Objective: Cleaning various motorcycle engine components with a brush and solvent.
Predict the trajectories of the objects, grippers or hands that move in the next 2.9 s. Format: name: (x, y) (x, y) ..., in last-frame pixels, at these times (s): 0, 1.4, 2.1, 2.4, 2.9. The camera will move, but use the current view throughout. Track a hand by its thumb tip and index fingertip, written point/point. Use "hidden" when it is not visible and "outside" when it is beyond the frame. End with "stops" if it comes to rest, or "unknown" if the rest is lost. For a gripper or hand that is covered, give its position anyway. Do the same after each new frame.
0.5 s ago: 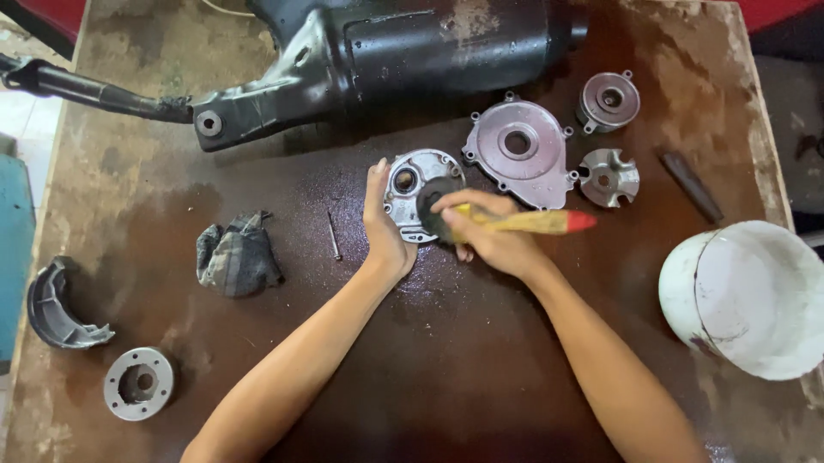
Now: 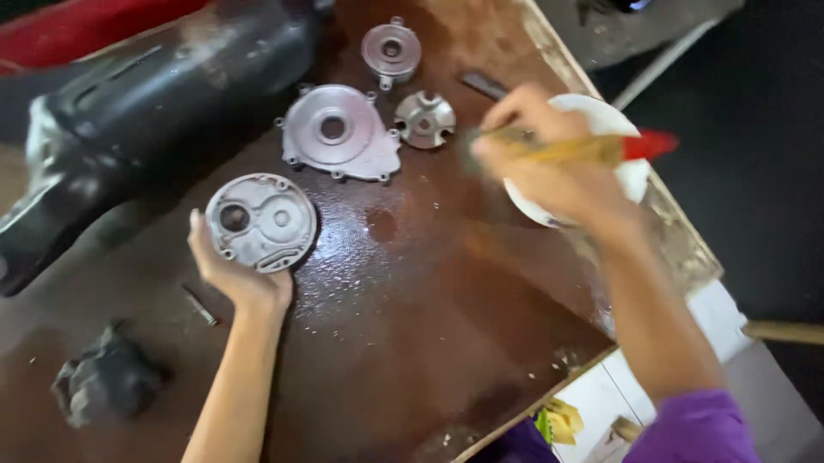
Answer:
yellow paintbrush with red tip: (570, 149) (330, 197) (330, 211) (335, 187) (326, 193)
left hand: (192, 215)/(227, 198) (192, 221)/(216, 204) (179, 226)/(218, 203) (184, 224)/(218, 201) (176, 227)/(217, 202)
right hand: (480, 147)/(489, 128) (264, 210)/(266, 204) (273, 217)/(279, 215) (273, 208)/(278, 205) (269, 210)/(277, 207)

